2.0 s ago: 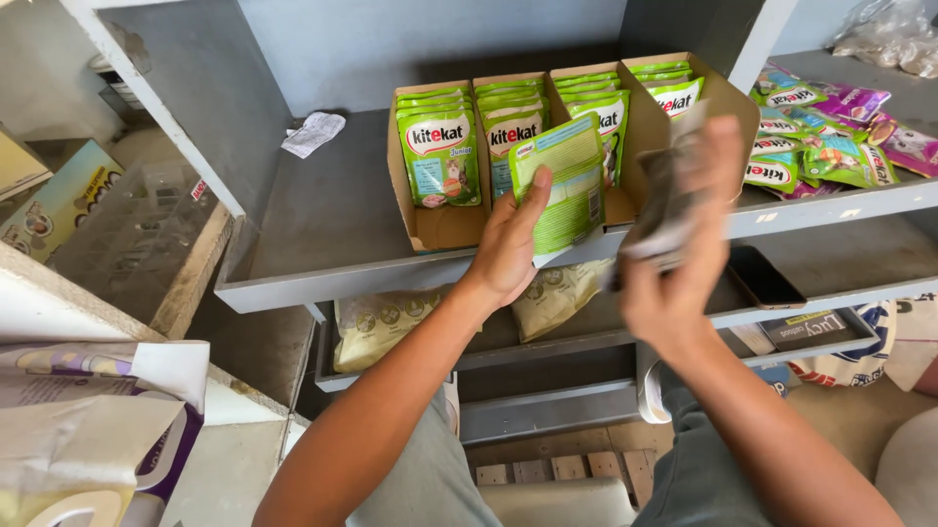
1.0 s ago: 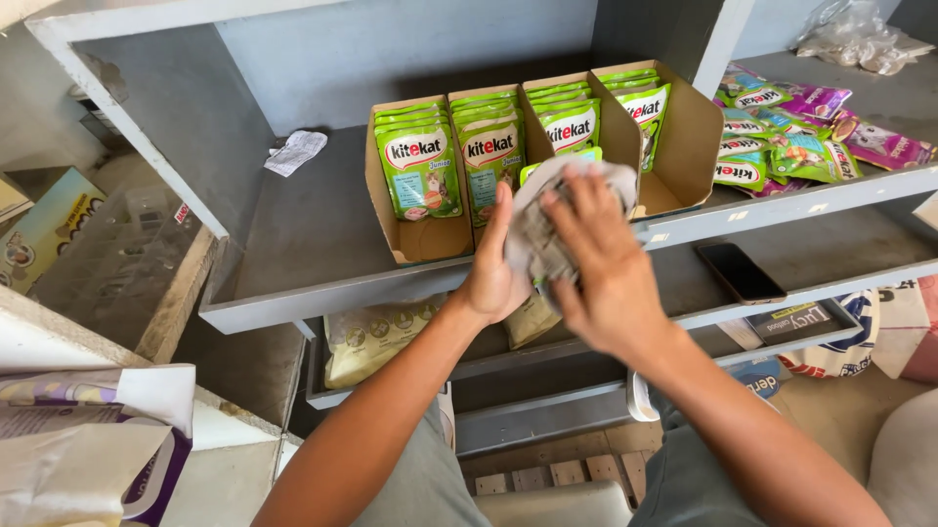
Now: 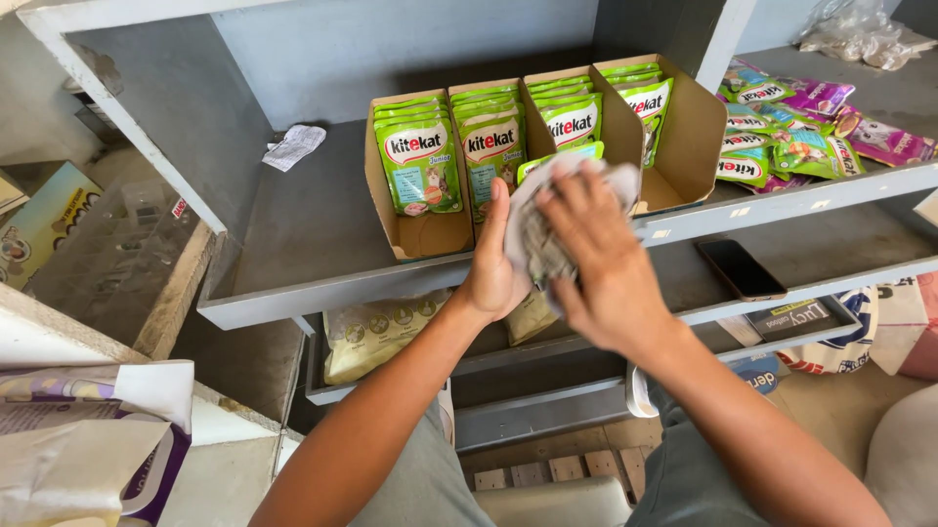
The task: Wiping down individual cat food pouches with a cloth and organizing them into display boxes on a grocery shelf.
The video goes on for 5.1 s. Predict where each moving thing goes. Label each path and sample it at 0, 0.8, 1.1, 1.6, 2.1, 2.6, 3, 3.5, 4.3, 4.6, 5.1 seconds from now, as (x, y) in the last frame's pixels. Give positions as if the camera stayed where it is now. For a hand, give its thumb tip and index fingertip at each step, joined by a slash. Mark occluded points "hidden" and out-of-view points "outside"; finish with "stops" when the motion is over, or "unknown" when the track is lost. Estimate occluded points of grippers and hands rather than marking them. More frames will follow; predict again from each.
green Kitekat cat food pouch: (563, 202) (554, 202) (526, 183) (541, 186) (533, 184) (524, 179) (511, 181) (504, 179) (507, 176) (511, 187) (550, 195)
striped grey cleaning cloth: (564, 220) (564, 221) (552, 233) (558, 237) (555, 236) (563, 236) (538, 273) (556, 244) (559, 247) (571, 226) (554, 238)
left hand: (490, 184)/(566, 170) (484, 181)/(565, 171) (486, 177)/(546, 169) (500, 178)/(555, 163) (493, 175)/(559, 166) (476, 166)/(545, 151) (462, 165)/(531, 144) (452, 165)/(522, 136) (454, 166)/(522, 136) (460, 168)/(529, 141) (465, 180)/(562, 171)
right hand: (567, 263)/(555, 184) (561, 282)/(537, 201) (555, 298)/(526, 223) (567, 287)/(545, 212) (569, 302)/(534, 233) (575, 286)/(546, 217) (561, 311)/(531, 239) (566, 305)/(533, 233) (570, 299)/(543, 227) (584, 283)/(560, 211) (561, 304)/(528, 236)

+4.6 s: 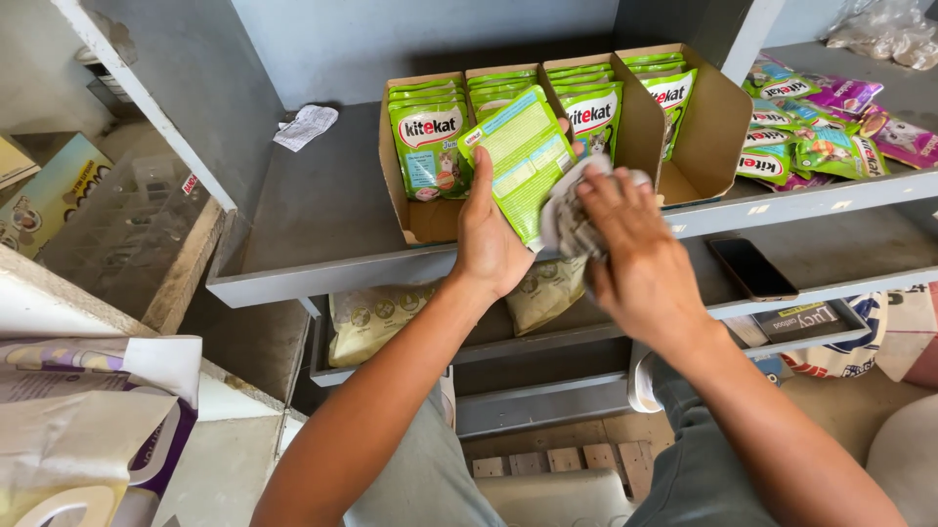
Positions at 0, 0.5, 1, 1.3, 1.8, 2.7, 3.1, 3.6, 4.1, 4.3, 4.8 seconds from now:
green Kitekat cat food pouch: (525, 167) (565, 176) (570, 220) (570, 220) (586, 203) (507, 159) (532, 174) (546, 193) (571, 183) (549, 195) (444, 74)
striped grey cleaning cloth: (586, 209) (568, 221) (595, 198) (600, 197) (574, 225) (580, 210) (613, 185) (567, 215) (604, 261) (590, 268) (516, 293)
left hand: (473, 146)/(545, 119) (478, 158)/(579, 151) (510, 173)/(595, 163) (516, 172)/(600, 164) (517, 171)/(595, 164) (451, 140)/(521, 106) (481, 147)/(549, 126) (481, 171)/(571, 146) (549, 192)/(552, 91) (525, 190)/(537, 114) (421, 69)/(415, 51)
right hand: (596, 268)/(576, 193) (572, 289)/(542, 218) (594, 246)/(582, 167) (598, 252)/(580, 177) (585, 271)/(556, 197) (590, 269)/(556, 201) (626, 233)/(617, 158) (567, 257)/(561, 167) (586, 226)/(580, 208) (570, 238)/(567, 210) (532, 305)/(491, 254)

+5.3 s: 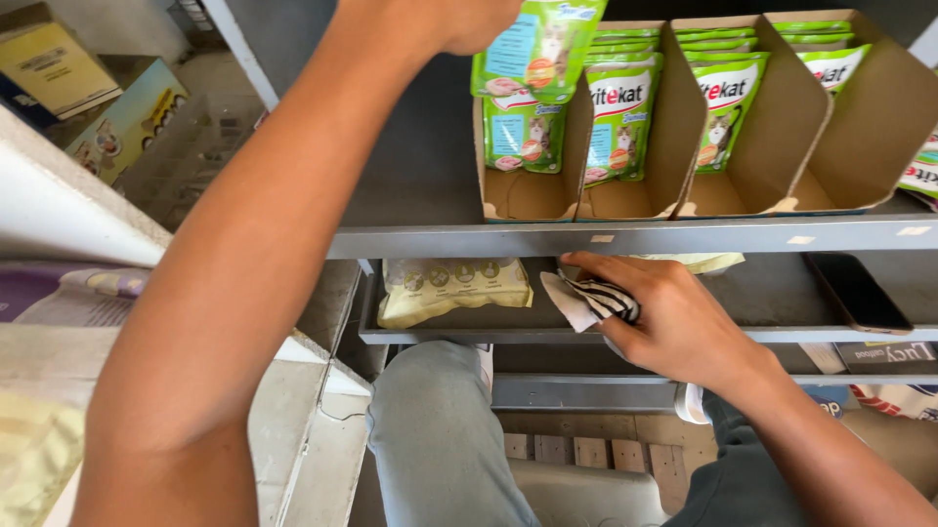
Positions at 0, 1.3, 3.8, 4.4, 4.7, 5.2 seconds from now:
green Kitekat cat food pouch: (536, 32) (513, 111) (523, 109) stops
striped grey cleaning cloth: (589, 297) (560, 320) hidden (765, 233) outside (735, 163)
purple Whiskas cat food pouch: hidden hidden outside (786, 54) (705, 95) (720, 119)
left hand: (513, 4)/(482, 2) (526, 200)/(532, 197) outside (787, 98)/(806, 81) (692, 103)/(714, 90) (643, 103)/(741, 108)
right hand: (612, 325)/(568, 258) (586, 339)/(548, 284) (652, 369)/(630, 344) (817, 176)/(783, 180) outside (707, 241)/(720, 145)

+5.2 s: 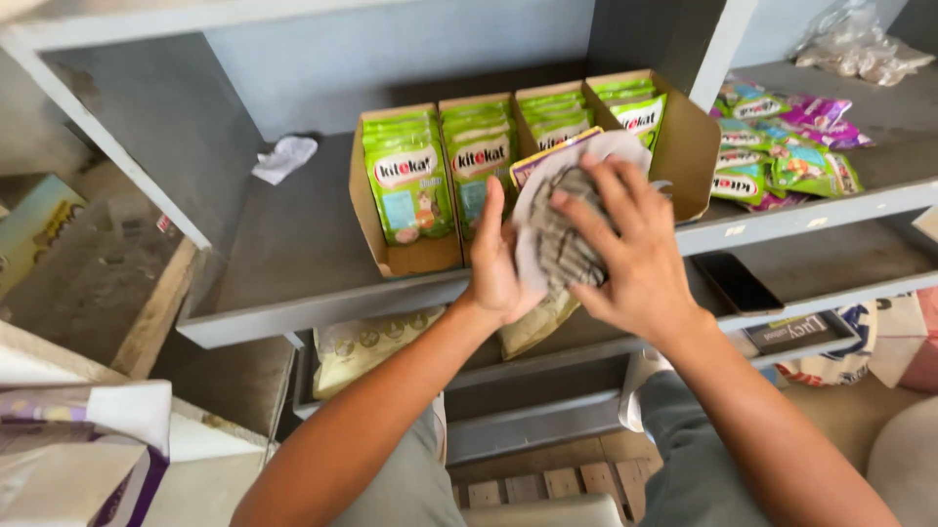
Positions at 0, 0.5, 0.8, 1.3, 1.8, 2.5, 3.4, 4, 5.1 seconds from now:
striped grey cleaning cloth: (575, 217) (578, 227) (579, 223) (570, 230) (570, 240) (561, 261) (567, 242) (595, 218) (558, 253)
purple Whiskas cat food pouch: (557, 183) (581, 192) (579, 194) (583, 206) (584, 205) (584, 207) (575, 203) (567, 234) (583, 219)
left hand: (496, 178)/(574, 171) (487, 185)/(586, 172) (487, 185)/(583, 175) (494, 183)/(589, 185) (493, 188)/(584, 183) (495, 191)/(585, 208) (476, 190)/(577, 185) (497, 188)/(592, 184) (494, 187)/(586, 202)
right hand: (573, 280)/(556, 206) (570, 283)/(560, 202) (573, 282)/(557, 203) (581, 287)/(566, 200) (583, 290)/(563, 204) (584, 298)/(557, 216) (585, 296)/(562, 210) (592, 281)/(575, 199) (582, 296)/(549, 218)

